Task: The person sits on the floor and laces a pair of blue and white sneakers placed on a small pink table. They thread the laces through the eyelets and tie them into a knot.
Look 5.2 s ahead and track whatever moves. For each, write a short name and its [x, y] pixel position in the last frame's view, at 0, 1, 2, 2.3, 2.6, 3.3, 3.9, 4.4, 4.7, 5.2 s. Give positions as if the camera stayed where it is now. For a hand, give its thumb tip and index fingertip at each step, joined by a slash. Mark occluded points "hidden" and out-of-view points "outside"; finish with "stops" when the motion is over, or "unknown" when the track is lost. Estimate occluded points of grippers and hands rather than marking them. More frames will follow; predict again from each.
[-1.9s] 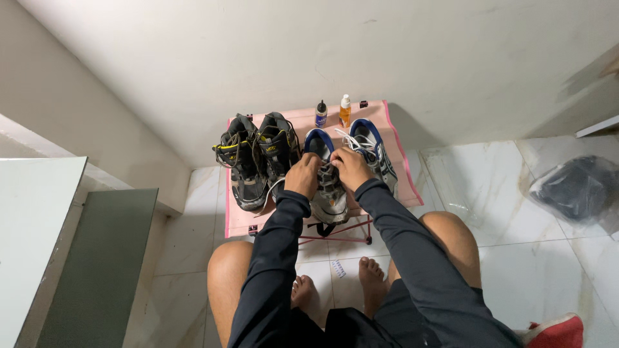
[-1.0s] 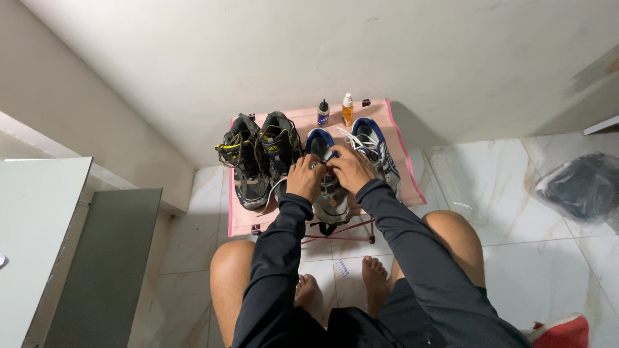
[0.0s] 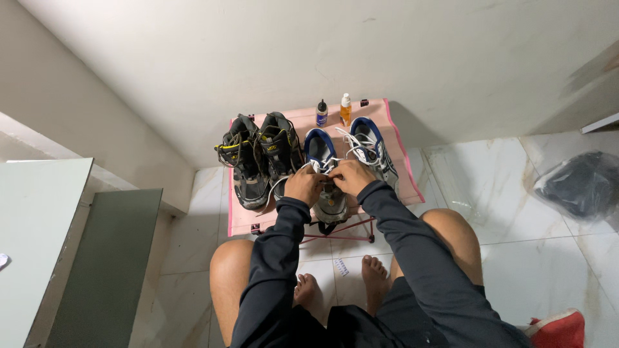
left hand: [323, 185]/[324, 183] [320, 176]/[320, 176] [323, 171]/[319, 173] [319, 170]/[317, 169] [316, 166]/[321, 161] [312, 158]/[314, 158] [319, 167]/[321, 170] [316, 168]/[315, 166] [309, 162]/[315, 156] [326, 168]/[322, 158]
right hand: [335, 176]/[330, 176] [334, 167]/[334, 172] [332, 166]/[331, 168] [332, 165]/[333, 167] [335, 160]/[331, 158] [331, 157]/[331, 156] [333, 168]/[329, 165] [336, 161]/[336, 159] [341, 154]/[340, 152] [335, 157]/[322, 140]

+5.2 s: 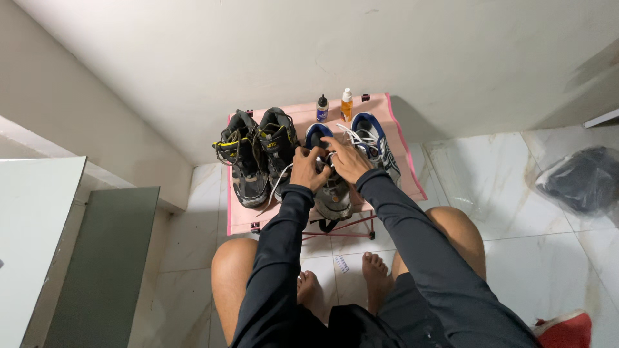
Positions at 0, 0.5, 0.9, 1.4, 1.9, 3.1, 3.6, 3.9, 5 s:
left hand: [326, 167]/[322, 156] [318, 160]/[319, 157] [315, 157]/[319, 153] [310, 154]/[316, 153] [323, 159]/[318, 156] [306, 162]/[298, 165] [318, 167]/[324, 164] [322, 168]/[318, 178] [329, 165]/[329, 160]
right hand: [335, 156]/[322, 139] [341, 155]/[334, 149] [345, 157]/[333, 152] [346, 159]/[337, 154] [337, 155]/[332, 153] [348, 164]/[344, 146] [333, 167]/[316, 154] [332, 165]/[315, 152] [341, 142]/[345, 138]

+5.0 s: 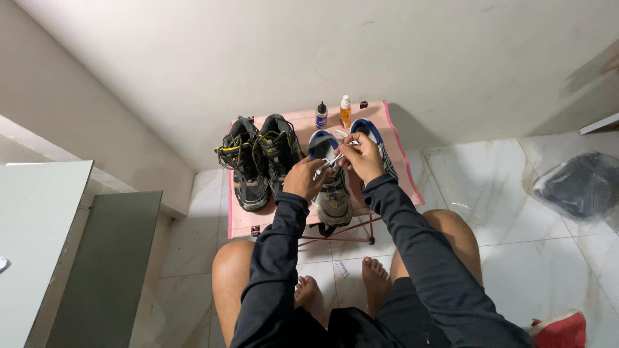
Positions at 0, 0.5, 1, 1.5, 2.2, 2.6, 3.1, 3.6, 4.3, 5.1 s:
left hand: [328, 168]/[328, 164] [322, 157]/[316, 164] [319, 155]/[314, 166] [308, 150]/[312, 158] [307, 150]/[313, 159] [323, 160]/[318, 151] [301, 156]/[305, 149] [310, 157]/[313, 153] [317, 170]/[315, 164] [274, 193]/[273, 183]
right hand: [339, 146]/[344, 142] [327, 162]/[331, 162] [335, 156]/[332, 151] [348, 159]/[344, 152] [342, 153]/[338, 154] [339, 153]/[336, 150] [334, 157]/[334, 158] [342, 150]/[340, 152] [334, 158]/[333, 159] [360, 160]/[362, 155]

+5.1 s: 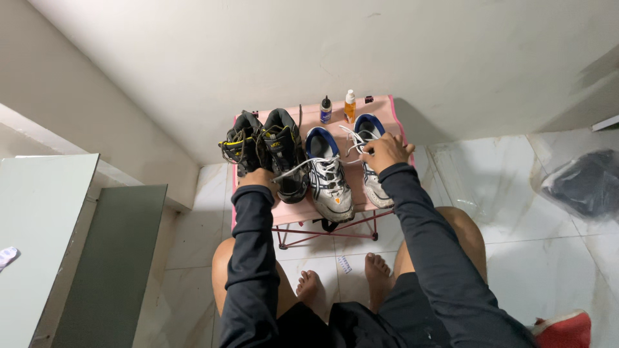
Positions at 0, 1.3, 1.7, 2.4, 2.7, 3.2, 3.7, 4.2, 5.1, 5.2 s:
white shoelace: [327, 164] [329, 154] [328, 152] [329, 151] [328, 153] [326, 155] [327, 165] stops
white shoelace: [358, 141] [358, 141] [358, 141] [358, 141] [358, 141] [358, 141] [358, 141] [358, 141] [346, 111] [337, 118]
left hand: [277, 188]/[275, 178] [313, 147]/[321, 154] [320, 155]/[321, 144] [324, 156]/[321, 147] [324, 155]/[319, 149] [323, 152]/[326, 149] [300, 163]/[301, 164] [309, 155]/[309, 142] [333, 162]/[334, 156] [333, 153]/[335, 144]
right hand: [363, 155]/[365, 150] [344, 136]/[337, 143] [332, 149]/[335, 141] [330, 149]/[330, 143] [332, 155]/[328, 151] [329, 153]/[330, 156] [351, 167]/[353, 167] [386, 133]/[381, 129] [354, 115]/[355, 110] [349, 111]/[346, 112]

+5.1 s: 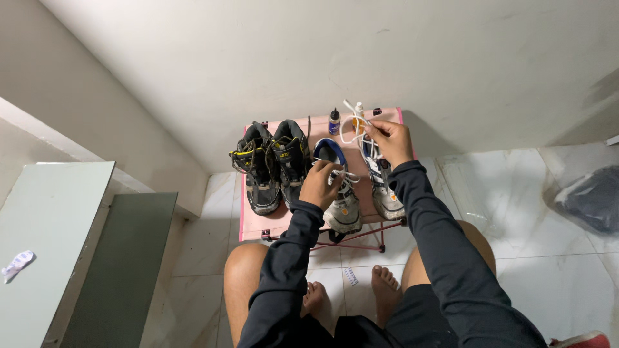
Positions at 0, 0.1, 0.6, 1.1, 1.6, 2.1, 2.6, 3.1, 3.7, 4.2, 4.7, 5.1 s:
blue and white sneaker: [339, 189] [339, 189] [339, 189] [339, 189] [339, 189] [339, 189] [338, 186] [339, 179] [346, 174] [341, 177] stops
white shoelace: [356, 126] [349, 132] [332, 154] [310, 164] [306, 158] [322, 179] [357, 191] [360, 184] [363, 184] [359, 186] [352, 174] [343, 175]
left hand: [341, 173]/[342, 168] [342, 164]/[343, 155] [334, 158]/[330, 140] [293, 151]/[286, 135] [292, 148]/[279, 132] [312, 171]/[313, 167] [369, 216]/[324, 182] [375, 222]/[328, 173] [355, 204]/[325, 168] [355, 207]/[327, 176] [347, 172]/[344, 152] [344, 171]/[347, 168]
right hand: [363, 127]/[363, 123] [358, 124]/[355, 125] [338, 167]/[332, 160] [350, 146]/[352, 138] [359, 193]/[364, 185] [363, 189]/[366, 195] [370, 173]/[366, 176] [369, 171]/[368, 172] [366, 172]/[364, 175] [361, 173]/[360, 173] [363, 169]/[359, 165] [359, 181]/[354, 180]

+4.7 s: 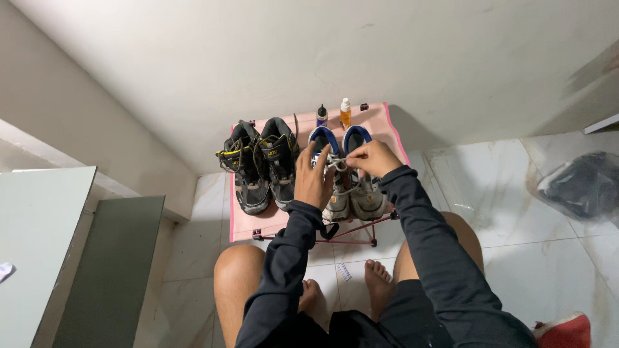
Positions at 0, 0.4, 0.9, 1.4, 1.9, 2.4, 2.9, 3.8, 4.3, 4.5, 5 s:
white shoelace: [338, 168] [329, 170] [311, 178] [313, 186] stops
left hand: [333, 167]/[330, 146] [330, 166]/[333, 163] [350, 182]/[354, 180] [357, 186]/[361, 180] [367, 188]/[370, 188] [366, 187]/[369, 183] [369, 188]/[365, 188] [364, 191]/[364, 185] [360, 191]/[361, 183] [359, 190]/[358, 184] [362, 189]/[357, 188]
right hand: [349, 164]/[345, 160] [345, 175]/[341, 175] [356, 181]/[355, 187] [381, 186]/[382, 185] [381, 180]/[383, 181] [380, 186]/[385, 186] [378, 194]/[377, 192] [381, 185]/[378, 184] [370, 175]/[369, 177] [369, 178]/[366, 178] [364, 177]/[365, 171]

